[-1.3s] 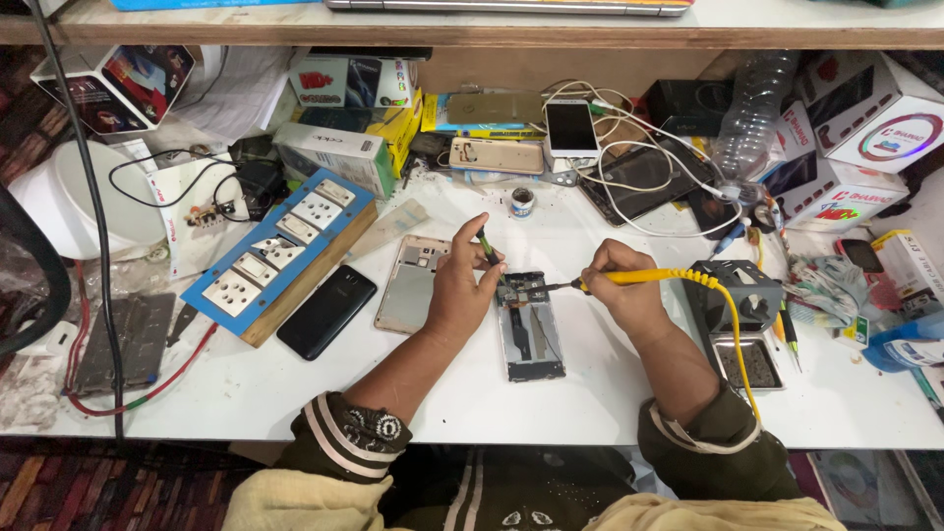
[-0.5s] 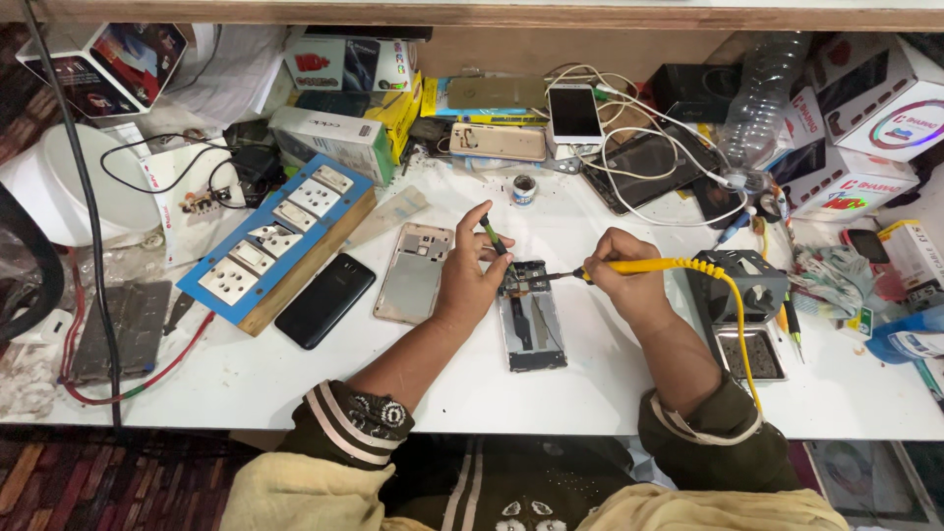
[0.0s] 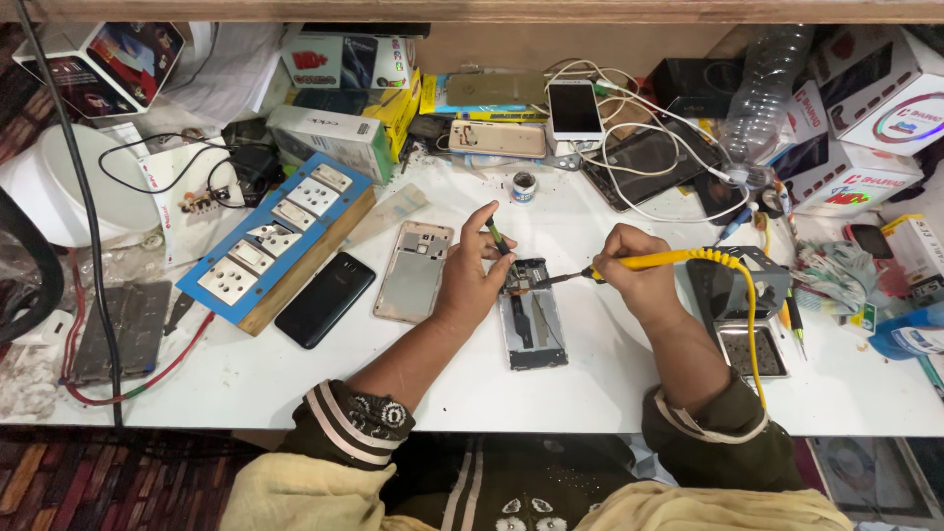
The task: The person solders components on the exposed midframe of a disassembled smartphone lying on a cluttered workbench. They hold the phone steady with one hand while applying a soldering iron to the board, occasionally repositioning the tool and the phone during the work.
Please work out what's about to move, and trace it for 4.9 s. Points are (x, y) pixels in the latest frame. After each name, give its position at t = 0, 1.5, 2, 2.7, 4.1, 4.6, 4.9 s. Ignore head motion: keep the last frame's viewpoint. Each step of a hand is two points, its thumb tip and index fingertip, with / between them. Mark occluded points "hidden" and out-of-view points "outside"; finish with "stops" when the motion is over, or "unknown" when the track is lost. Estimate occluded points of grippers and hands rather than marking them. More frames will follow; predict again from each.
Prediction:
yellow soldering iron: (634, 263) (632, 263) (636, 263) (636, 261) (653, 267) (660, 284) (660, 289)
green and black precision screwdriver: (500, 242) (500, 247) (500, 248) (501, 248) (508, 252) (506, 263) (497, 260)
opened smartphone midframe: (533, 314) (532, 315) (531, 315) (531, 313) (527, 316) (534, 333) (537, 340)
left hand: (512, 258)/(494, 205) (514, 265)/(499, 211) (514, 266)/(502, 212) (515, 268)/(503, 214) (523, 272)/(511, 217) (523, 288)/(506, 227) (515, 281)/(489, 222)
right hand: (597, 260)/(610, 265) (595, 262)/(608, 266) (600, 257)/(613, 261) (601, 260)/(613, 262) (620, 269)/(633, 265) (623, 285)/(635, 283) (624, 290)/(636, 288)

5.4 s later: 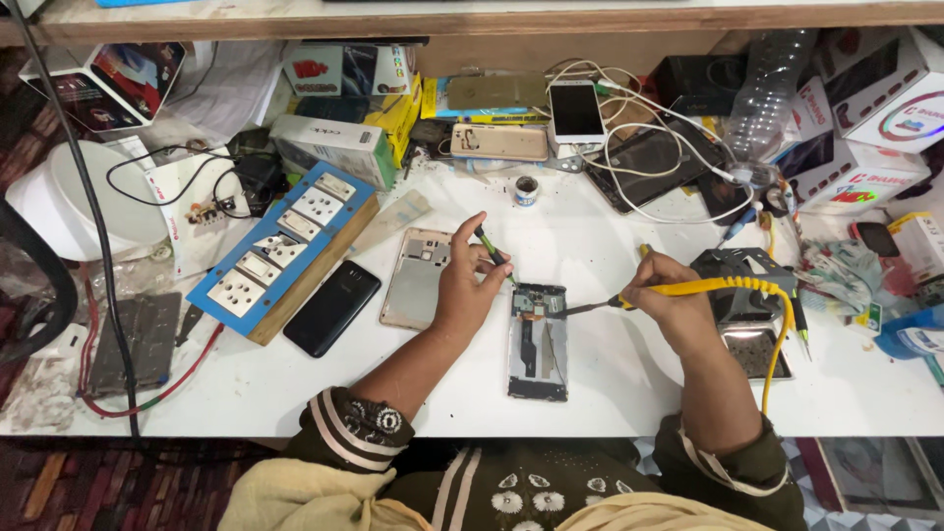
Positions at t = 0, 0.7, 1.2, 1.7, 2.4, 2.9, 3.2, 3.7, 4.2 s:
left hand: (510, 269)/(481, 217) (510, 272)/(485, 217) (513, 275)/(491, 219) (515, 274)/(492, 219) (516, 274)/(493, 218) (517, 273)/(499, 219) (519, 281)/(502, 223) stops
right hand: (628, 292)/(639, 289) (628, 300)/(639, 296) (639, 293)/(650, 292) (623, 287)/(633, 284) (618, 293)/(628, 291) (612, 294)/(623, 290) stops

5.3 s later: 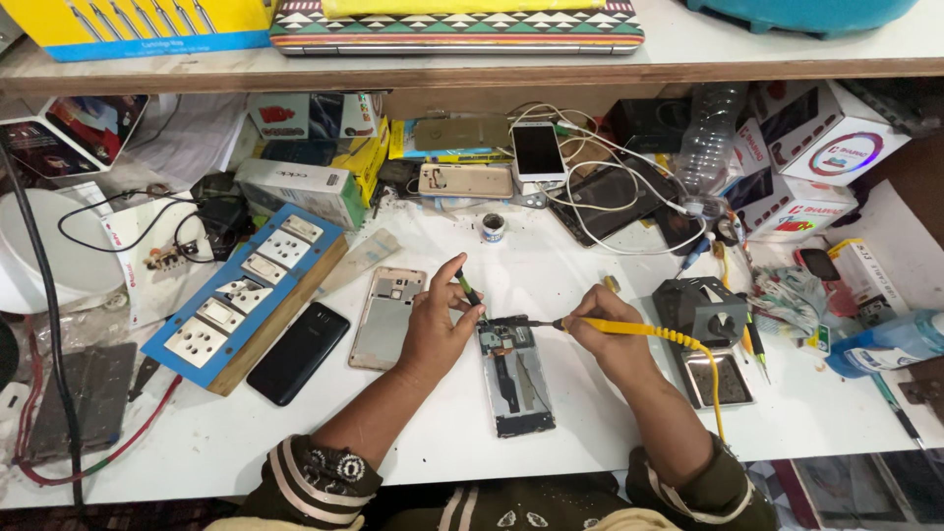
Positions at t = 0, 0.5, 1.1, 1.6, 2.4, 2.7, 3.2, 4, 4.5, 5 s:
left hand: (482, 311)/(463, 255) (482, 311)/(462, 255) (483, 309)/(463, 254) (485, 307)/(464, 251) (474, 303)/(450, 249) (474, 304)/(450, 249) (475, 303)/(451, 249) (476, 303)/(454, 248) (472, 298)/(449, 245) (475, 297)/(450, 241)

